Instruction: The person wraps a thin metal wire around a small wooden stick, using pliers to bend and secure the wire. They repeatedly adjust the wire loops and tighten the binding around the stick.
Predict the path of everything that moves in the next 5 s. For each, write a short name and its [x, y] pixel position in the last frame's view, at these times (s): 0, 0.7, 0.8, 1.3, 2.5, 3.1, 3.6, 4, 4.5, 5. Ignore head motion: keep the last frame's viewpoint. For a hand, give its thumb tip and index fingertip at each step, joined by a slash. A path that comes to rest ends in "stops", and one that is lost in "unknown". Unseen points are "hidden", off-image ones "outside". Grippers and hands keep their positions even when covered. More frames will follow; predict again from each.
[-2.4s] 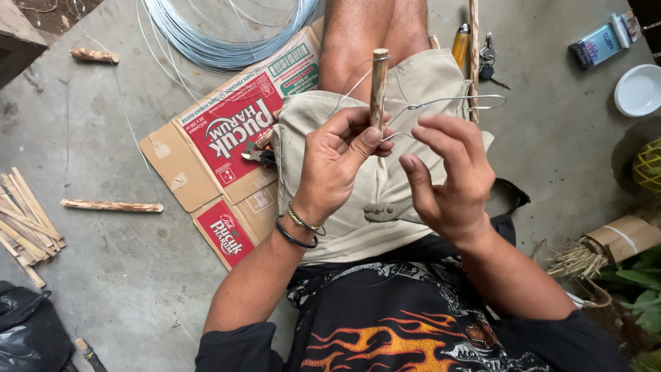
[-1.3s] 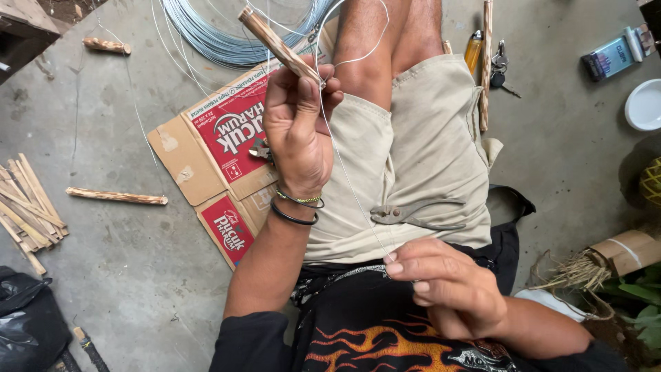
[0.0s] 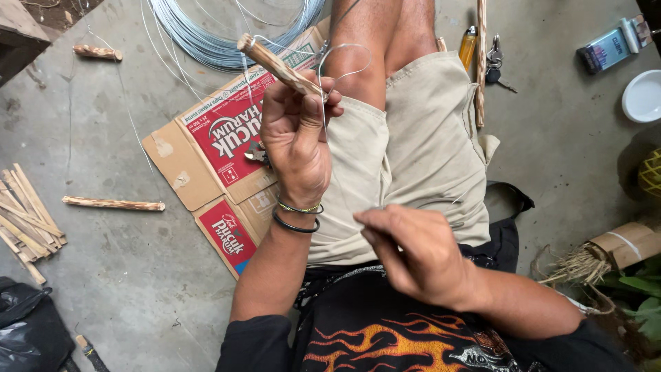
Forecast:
wooden stick with wire and metal hook: [282, 69] [325, 75] [334, 83] [325, 90] [378, 101] [372, 109] [348, 117] [347, 126] [353, 160] [355, 175]
left hand: [312, 98]/[305, 77] [345, 111]/[341, 94] [352, 116]/[346, 98] [342, 123]/[337, 100] [373, 143]/[384, 126] [377, 146]/[381, 133] [369, 150]/[361, 133] [368, 160]/[362, 145] [382, 169]/[366, 156] [382, 172]/[363, 157]
right hand: [368, 231]/[363, 216] [370, 252]/[361, 189] [374, 212]/[371, 153] [378, 203]/[363, 183] [416, 147]/[404, 135] [410, 147]/[400, 126] [401, 195]/[388, 171] [417, 217]/[398, 203] [400, 186]/[409, 141] [403, 192]/[399, 145]

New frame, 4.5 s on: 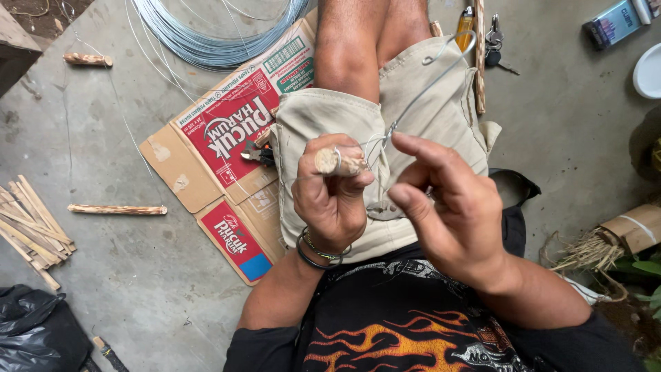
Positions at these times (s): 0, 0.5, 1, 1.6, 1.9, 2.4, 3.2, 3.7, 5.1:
wooden stick with wire and metal hook: [342, 163] [344, 179] [340, 171] [333, 173] [337, 178] [330, 172] [335, 177] [343, 178] [347, 169]
left hand: [372, 171]/[355, 158] [372, 175]/[351, 160] [369, 174]/[349, 162] [368, 171]/[345, 157] [368, 177]/[355, 169] [365, 176]/[349, 165] [368, 176]/[349, 163] [376, 174]/[360, 165] [377, 186]/[367, 162]
right hand: [392, 188]/[399, 141] [395, 194]/[389, 144] [405, 210]/[379, 148] [379, 190]/[378, 152] [377, 195]/[389, 154] [397, 205]/[378, 163] [405, 220]/[372, 161] [386, 188]/[377, 149] [388, 177]/[392, 162]

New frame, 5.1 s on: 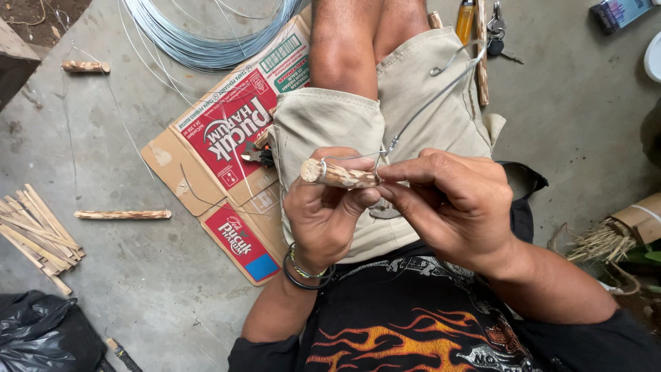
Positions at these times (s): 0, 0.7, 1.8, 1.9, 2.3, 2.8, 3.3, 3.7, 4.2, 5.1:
wooden stick with wire and metal hook: [341, 176] [332, 143] [339, 181] [340, 183] [339, 181] [343, 180] [360, 197] [366, 185] [366, 179] [373, 198]
left hand: [372, 193]/[361, 168] [367, 172]/[360, 151] [377, 179]/[365, 163] [377, 179]/[365, 162] [371, 177]/[360, 161] [383, 183]/[366, 168] [398, 205]/[378, 182] [398, 201]/[385, 179] [397, 190]/[382, 174] [410, 200]/[403, 177]
right hand: [382, 184]/[386, 169] [398, 172]/[390, 158] [408, 204]/[385, 178] [409, 204]/[385, 177] [411, 212]/[380, 174] [402, 189]/[397, 167] [415, 196]/[403, 182] [416, 181]/[408, 177] [423, 206]/[416, 190] [429, 178]/[440, 168]

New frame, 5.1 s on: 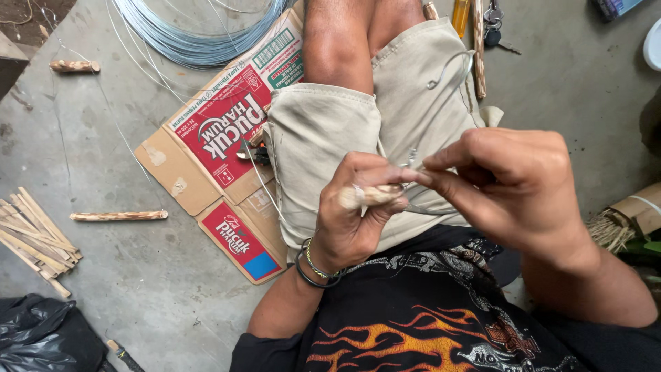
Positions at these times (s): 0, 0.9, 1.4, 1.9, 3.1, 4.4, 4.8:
wooden stick with wire and metal hook: [370, 195] [363, 197] [333, 167] [318, 155] [322, 152] [324, 141] [330, 139]
gray metal pliers: [415, 203] [415, 203] [415, 203] [415, 203] [415, 203] [401, 206] [407, 199]
left hand: [408, 197]/[400, 174] [406, 206]/[403, 183] [384, 180]/[368, 163] [359, 171]/[355, 160] [353, 161]/[351, 153] [357, 157]/[355, 148] [360, 161]/[362, 152]
right hand: [426, 174]/[438, 165] [415, 165]/[424, 157] [412, 189]/[420, 180] [384, 216]/[376, 194] [375, 224]/[358, 191] [414, 223]/[406, 189] [425, 211]/[417, 184]

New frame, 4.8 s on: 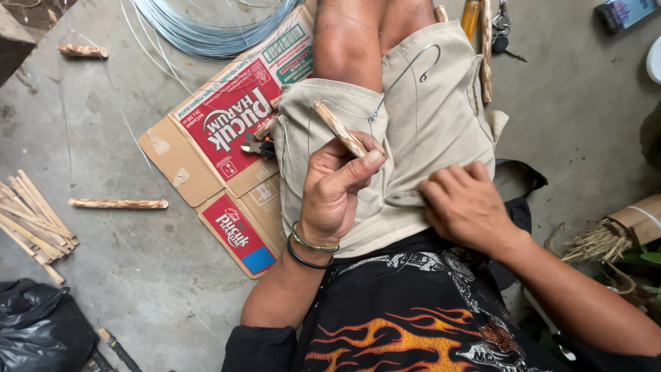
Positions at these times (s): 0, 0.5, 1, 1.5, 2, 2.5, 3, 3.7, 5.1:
wooden stick with wire and metal hook: [344, 133] [363, 139] [357, 139] [341, 140] [326, 135] [336, 124] [333, 122] [371, 122] [389, 123]
gray metal pliers: [415, 197] [443, 176] [443, 170] [423, 174] [447, 181] [457, 154] [418, 174] [413, 173] [422, 173]
left hand: [373, 157]/[374, 147] [393, 163]/[393, 153] [383, 152]/[394, 142] [375, 146]/[375, 134] [358, 146]/[361, 135] [360, 144]/[373, 124] [356, 139]/[369, 123] [378, 160]/[395, 139] [390, 157]/[406, 144]
right hand: [429, 212]/[424, 184] [460, 179]/[445, 147] [436, 186]/[436, 170] [384, 200]/[392, 189] [404, 195]/[420, 195] [418, 181]/[420, 160] [398, 194]/[398, 185] [436, 179]/[419, 151] [452, 194]/[422, 159]

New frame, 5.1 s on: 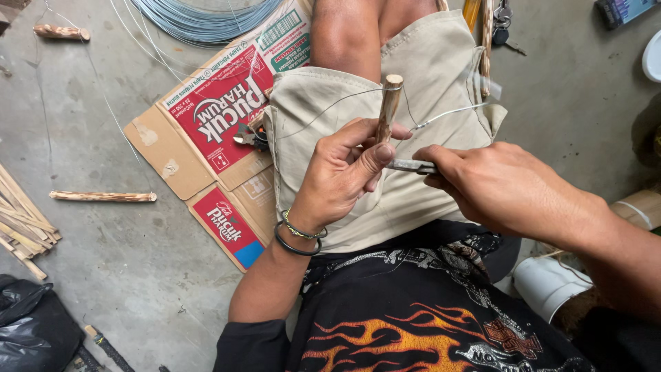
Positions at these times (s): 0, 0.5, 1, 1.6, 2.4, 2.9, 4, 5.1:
wooden stick with wire and metal hook: [387, 115] [368, 101] [363, 102] [352, 105] [351, 103] [350, 103] [348, 123] [347, 125]
gray metal pliers: [421, 166] [422, 162] [420, 151] [415, 148] [417, 139] [414, 138] [410, 146] [416, 144]
left hand: [389, 149]/[404, 136] [373, 130]/[393, 126] [372, 132]/[393, 126] [366, 132]/[380, 120] [377, 125]/[380, 115] [377, 123]/[378, 116] [389, 141]/[373, 124] [381, 146]/[374, 119]
right hand: [449, 188]/[420, 152] [446, 163]/[425, 130] [437, 137]/[429, 106] [436, 137]/[427, 103] [440, 134]/[432, 95] [431, 132]/[424, 95] [427, 151]/[428, 98] [420, 153]/[418, 107]

